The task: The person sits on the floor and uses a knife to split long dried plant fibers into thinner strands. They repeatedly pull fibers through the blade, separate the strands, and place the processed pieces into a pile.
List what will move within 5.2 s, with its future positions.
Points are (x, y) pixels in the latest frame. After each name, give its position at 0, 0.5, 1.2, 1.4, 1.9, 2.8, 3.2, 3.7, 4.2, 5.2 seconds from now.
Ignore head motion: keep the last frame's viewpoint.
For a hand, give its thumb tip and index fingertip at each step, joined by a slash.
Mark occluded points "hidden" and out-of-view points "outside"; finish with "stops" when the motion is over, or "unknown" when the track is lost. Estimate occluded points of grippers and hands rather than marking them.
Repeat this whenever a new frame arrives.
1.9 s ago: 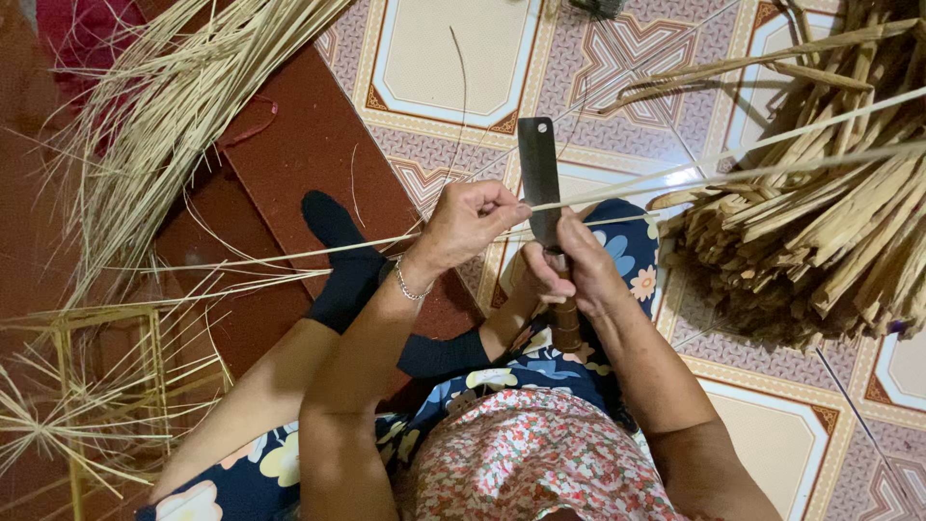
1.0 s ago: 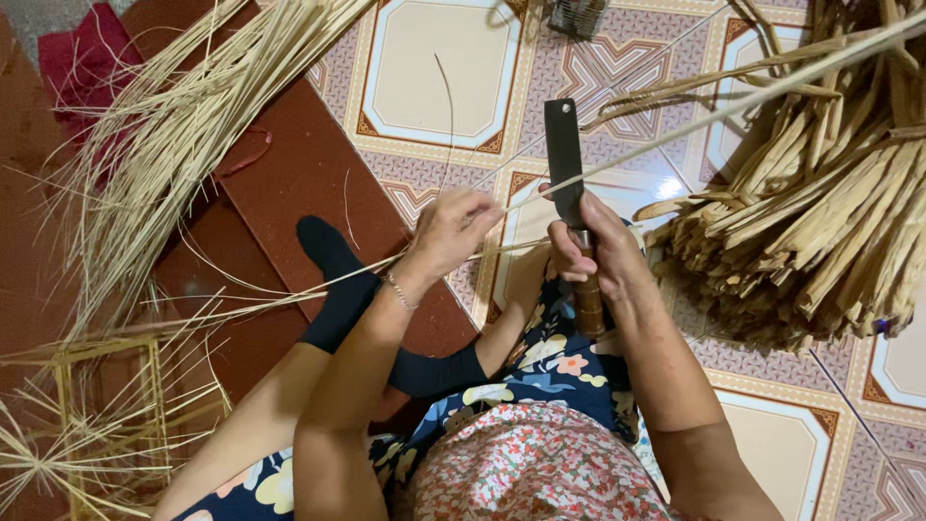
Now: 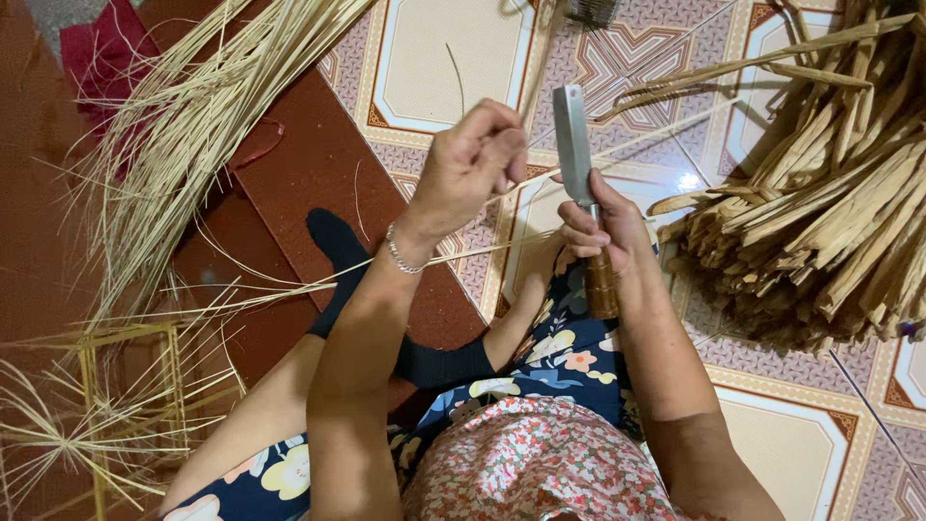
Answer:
wooden-handled cleaver knife: (584, 201) (575, 192) (536, 212) (532, 217) (529, 218) (503, 217) (493, 213) (486, 213) (485, 208) (498, 174)
long pale fiber strip: (518, 181) (480, 184) (513, 185) (509, 192) (507, 195) (488, 192) (465, 193) (460, 190) (475, 165) (355, 167)
left hand: (519, 133)/(525, 144) (425, 123)/(442, 129) (490, 192)/(492, 193) (494, 199)/(494, 202) (496, 200)/(493, 203) (472, 203)/(469, 213) (443, 216)/(441, 229) (435, 205)/(426, 199) (471, 152)/(477, 159) (262, 128)/(290, 124)
right hand: (598, 172)/(559, 180) (590, 160)/(547, 168) (548, 183)/(512, 197) (543, 192)/(505, 201) (539, 188)/(508, 202) (508, 188)/(488, 204) (496, 179)/(457, 206) (483, 181)/(463, 201) (480, 173)/(470, 193) (512, 147)/(466, 149)

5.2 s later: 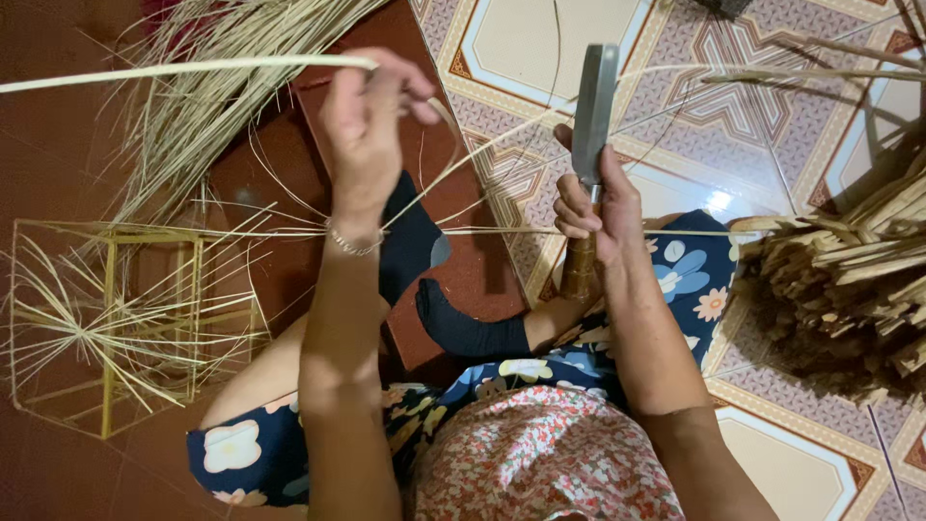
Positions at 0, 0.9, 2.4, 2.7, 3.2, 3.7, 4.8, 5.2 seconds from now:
wooden-handled cleaver knife: (589, 174) (521, 127) (559, 226) (559, 240) (582, 229) (581, 209) (634, 186) (591, 206)
long pale fiber strip: (456, 130) (483, 108) (524, 193) (527, 197) (551, 191) (567, 177) (583, 162) (575, 173)
left hand: (389, 66)/(415, 69) (439, 149)/(451, 144) (481, 203)/(484, 206) (488, 203)/(489, 204) (509, 206)/(513, 207) (539, 189)/(538, 194) (522, 187)/(521, 191) (557, 184)/(550, 193)
right hand: (613, 150)/(563, 140) (524, 91)/(494, 111) (567, 196)/(544, 197) (565, 204)/(543, 224) (590, 196)/(555, 207) (592, 193)/(567, 196) (655, 159)/(601, 153) (600, 186)/(571, 191)

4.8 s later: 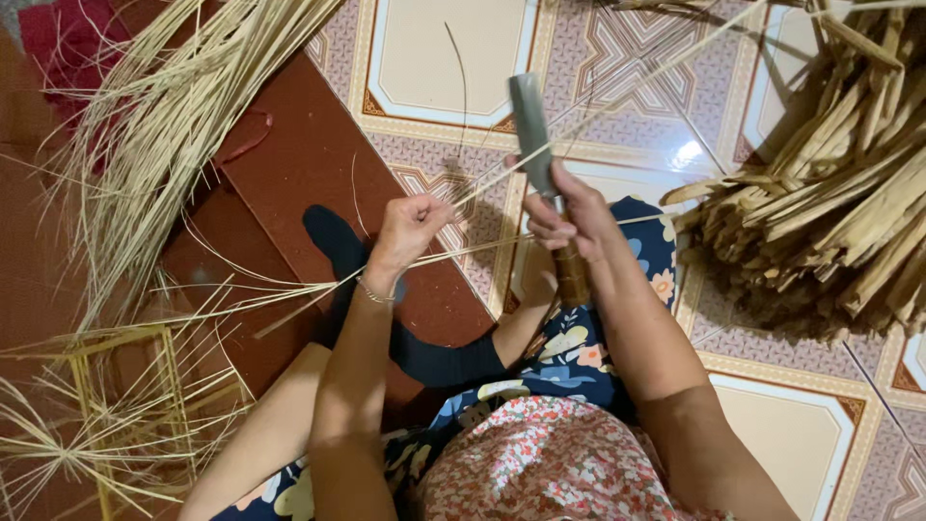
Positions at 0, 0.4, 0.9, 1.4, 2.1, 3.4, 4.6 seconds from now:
wooden-handled cleaver knife: (548, 190) (516, 218) (552, 193) (516, 212) (518, 219) (508, 235) (503, 246)
long pale fiber strip: (499, 177) (496, 188) (487, 185) (498, 183) (501, 191) (487, 211) (384, 136)
left hand: (452, 213)/(454, 216) (485, 200)/(483, 210) (442, 212)/(441, 212) (488, 194)/(486, 202) (489, 205)/(491, 209) (476, 217)/(476, 224) (378, 148)/(379, 135)
right hand: (559, 160)/(510, 166) (518, 197)/(495, 208) (563, 160)/(512, 166) (523, 189)/(495, 195) (523, 191)/(486, 199) (506, 208)/(487, 217) (496, 222)/(477, 228)

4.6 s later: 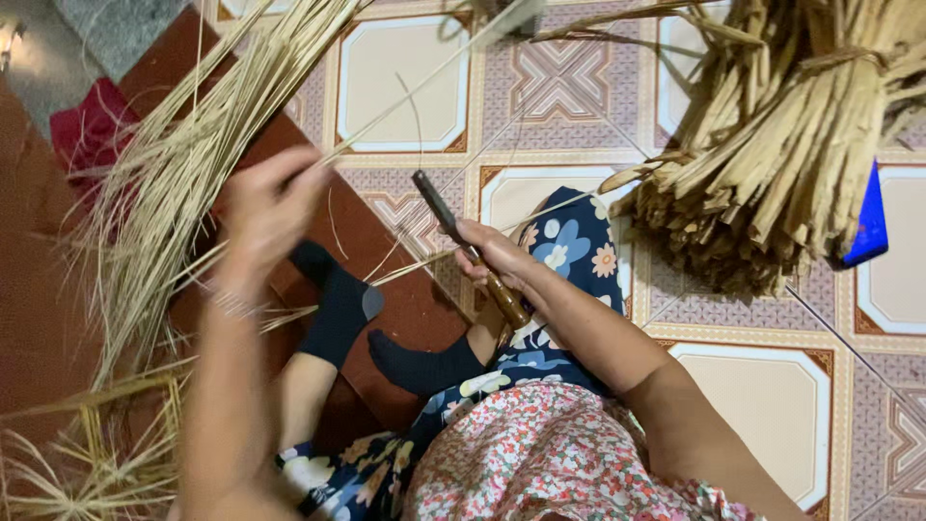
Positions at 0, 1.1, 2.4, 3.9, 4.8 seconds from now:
wooden-handled cleaver knife: (469, 247) (506, 210) (509, 201) (571, 247) (568, 258)
long pale fiber strip: (326, 159) (273, 203) hidden hidden hidden
long pale fiber strip: hidden hidden (266, 230) (293, 218) (291, 229)
left hand: (321, 171)/(322, 159) (280, 198)/(280, 183) (438, 175)/(449, 163) (532, 212)/(529, 211) (534, 225)/(534, 226)
right hand: (457, 225)/(442, 234) (512, 179)/(484, 184) (521, 175)/(494, 170) (596, 232)/(545, 202) (597, 247)/(544, 225)

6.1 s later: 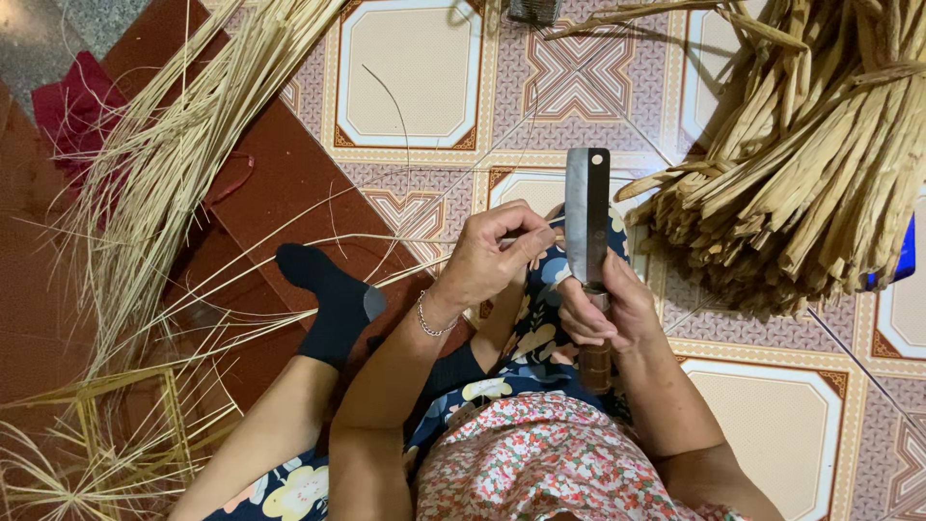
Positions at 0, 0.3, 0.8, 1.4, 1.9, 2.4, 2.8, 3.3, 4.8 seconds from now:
wooden-handled cleaver knife: (589, 269) (586, 268) (580, 265) (584, 261) (577, 268) (566, 261) (580, 265) (572, 259) (581, 187)
long pale fiber strip: (311, 242) (310, 242) (312, 247) (315, 242) (338, 259) (344, 266) (333, 268) (343, 265) (401, 221)
left hand: (551, 237)/(553, 240) (550, 235)/(550, 240) (551, 235)/(550, 239) (541, 243)/(541, 240) (535, 245)/(533, 251) (534, 242)/(534, 247) (541, 245)/(538, 248) (542, 238)/(537, 242) (400, 177)/(409, 178)
right hand: (616, 251)/(561, 235) (614, 251)/(563, 234) (606, 249)/(560, 232) (612, 255)/(559, 233) (600, 242)/(557, 243) (587, 241)/(549, 244) (601, 244)/(554, 239) (596, 239)/(554, 237) (605, 160)/(558, 165)

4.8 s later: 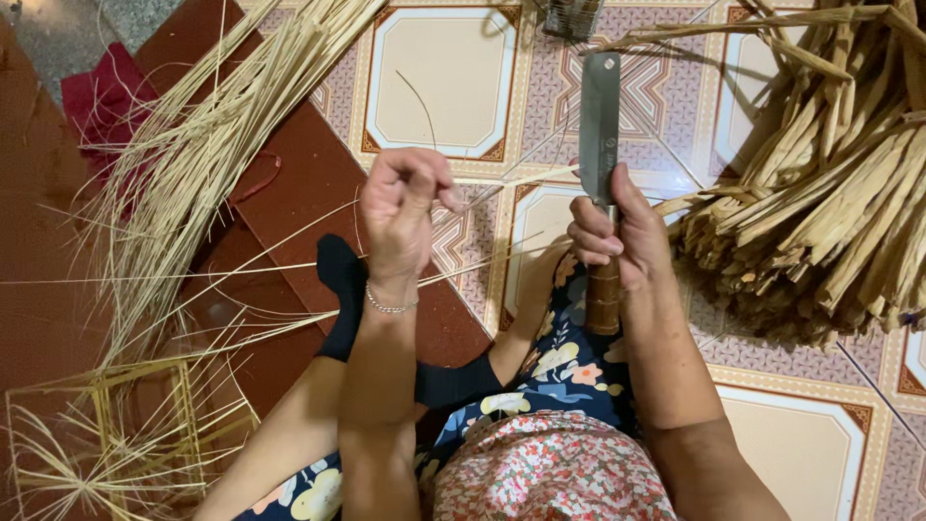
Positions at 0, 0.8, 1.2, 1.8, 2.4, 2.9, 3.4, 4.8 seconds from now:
wooden-handled cleaver knife: (600, 194) (504, 218) (504, 208) (565, 161) (653, 138) (484, 193) (468, 187) (542, 143)
long pale fiber strip: (420, 217) (427, 227) (434, 225) (472, 167) (454, 168) (462, 172) (457, 155) (415, 167)
left hand: (424, 173)/(432, 174) (449, 174)/(453, 167) (502, 177)/(495, 172) (352, 165)/(374, 168) (184, 186)/(211, 183) (226, 153)/(263, 147) (452, 143)/(447, 143) (228, 172)/(250, 174)
right hand: (627, 168)/(579, 171) (508, 197)/(487, 202) (506, 188)/(491, 196) (583, 141)/(557, 150) (683, 105)/(643, 117) (478, 169)/(472, 181) (465, 162)/(460, 174) (556, 120)/(537, 125)

